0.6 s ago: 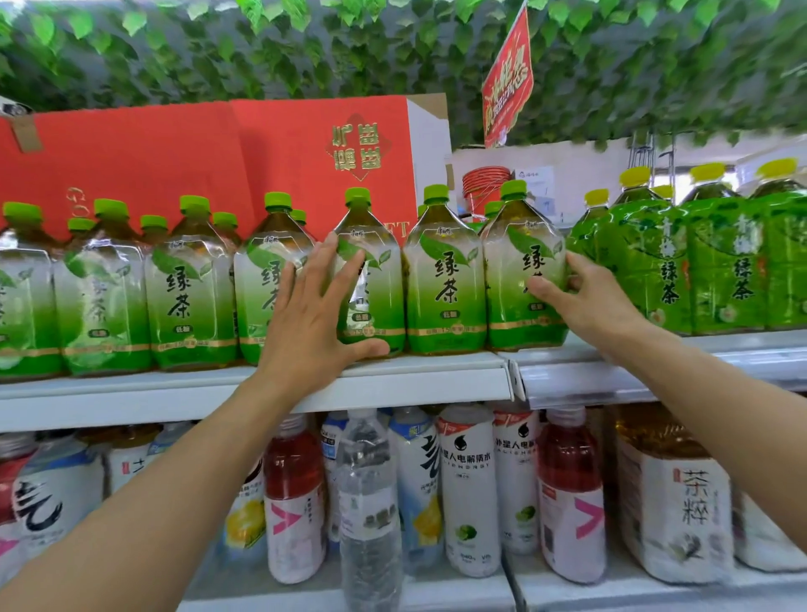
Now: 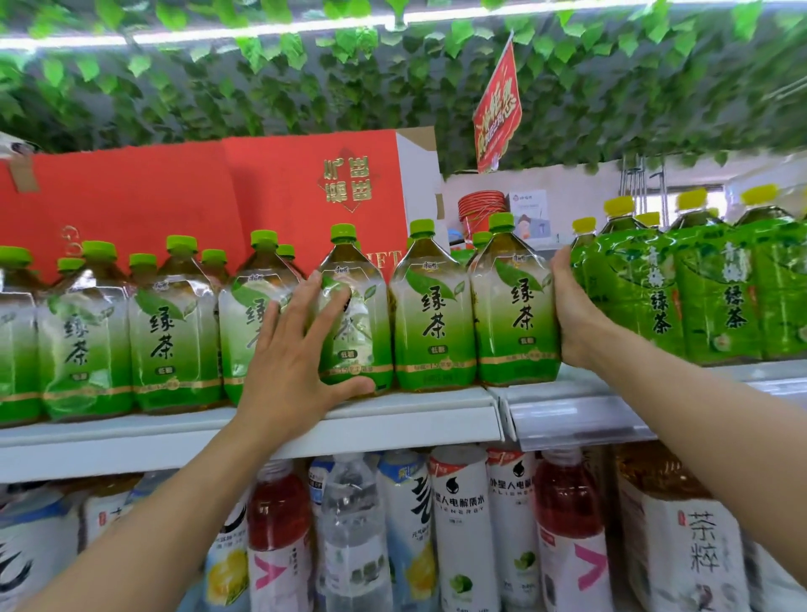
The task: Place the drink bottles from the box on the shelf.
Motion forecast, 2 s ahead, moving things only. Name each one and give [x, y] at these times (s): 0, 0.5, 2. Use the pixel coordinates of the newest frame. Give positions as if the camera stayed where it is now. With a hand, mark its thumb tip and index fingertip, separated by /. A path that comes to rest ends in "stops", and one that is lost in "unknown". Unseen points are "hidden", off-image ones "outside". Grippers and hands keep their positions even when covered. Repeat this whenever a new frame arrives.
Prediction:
right hand: [563, 244]/[498, 282] [501, 288]/[530, 267] [490, 362]/[556, 272]

